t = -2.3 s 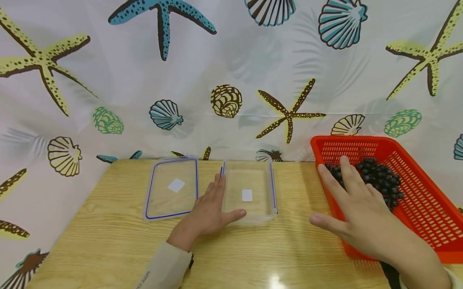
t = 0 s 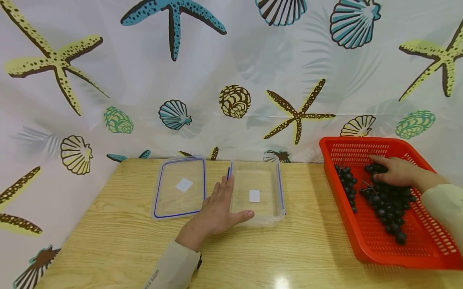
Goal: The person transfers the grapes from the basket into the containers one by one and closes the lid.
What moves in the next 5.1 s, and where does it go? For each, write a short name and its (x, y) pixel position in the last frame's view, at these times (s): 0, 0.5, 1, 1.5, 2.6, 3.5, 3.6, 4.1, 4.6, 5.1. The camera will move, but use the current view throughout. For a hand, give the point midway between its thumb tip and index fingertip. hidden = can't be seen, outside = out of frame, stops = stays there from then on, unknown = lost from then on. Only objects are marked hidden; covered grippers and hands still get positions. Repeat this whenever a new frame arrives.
bunch of dark grapes: (395, 185) (391, 183) (390, 183) (394, 184) (408, 165) (378, 163) (374, 164) (352, 169) (322, 172) (287, 159)
right hand: (346, 165) (343, 175) (343, 178) (348, 172) (367, 148) (338, 139) (334, 138) (319, 134) (301, 134) (274, 128)

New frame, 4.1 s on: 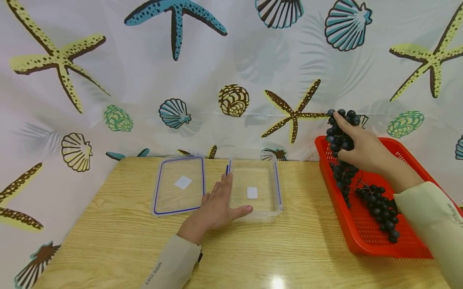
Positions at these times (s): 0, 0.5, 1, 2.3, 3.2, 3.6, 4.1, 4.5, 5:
bunch of dark grapes: (342, 147) (324, 146) (295, 141) (244, 174) (241, 183) stops
right hand: (315, 133) (297, 133) (271, 127) (226, 157) (221, 165) (224, 164) (226, 169) (229, 170) (234, 159)

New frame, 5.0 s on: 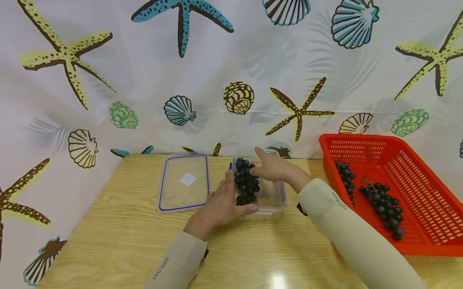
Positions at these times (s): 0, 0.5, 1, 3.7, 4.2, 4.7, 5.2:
bunch of dark grapes: (346, 179) (346, 179) (346, 179) hidden hidden (348, 162) (346, 154)
right hand: (239, 156) (260, 139) (302, 136) unknown

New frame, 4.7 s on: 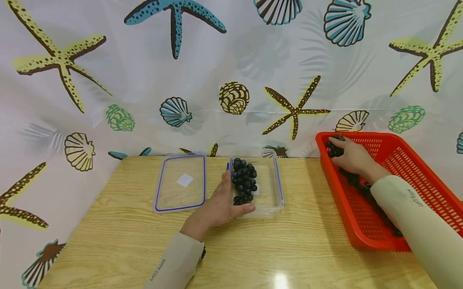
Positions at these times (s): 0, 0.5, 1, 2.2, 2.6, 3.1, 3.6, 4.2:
bunch of dark grapes: (344, 160) (341, 152) (324, 150) (283, 152) (275, 157) (269, 165) (266, 180) (266, 179)
right hand: (308, 147) (307, 139) (292, 138) (254, 140) (248, 145) (243, 150) (242, 153) (257, 139)

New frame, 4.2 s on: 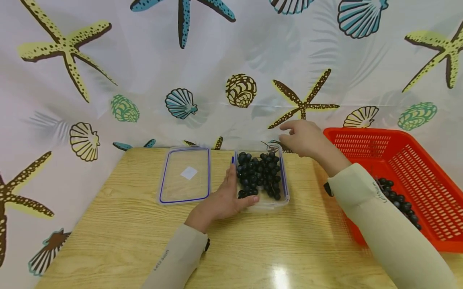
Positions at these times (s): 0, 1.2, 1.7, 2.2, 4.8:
bunch of dark grapes: (397, 201) (397, 201) hidden hidden (372, 191)

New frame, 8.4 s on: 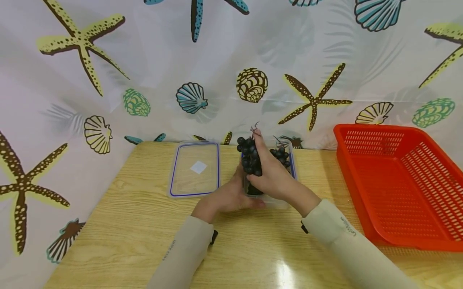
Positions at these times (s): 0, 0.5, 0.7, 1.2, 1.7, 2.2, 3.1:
bunch of dark grapes: (252, 161) (259, 168) (263, 171) (268, 174) (267, 174) (270, 173) (272, 174)
right hand: (237, 152) (243, 161) (247, 164) (261, 168) (252, 169) (257, 166) (211, 163)

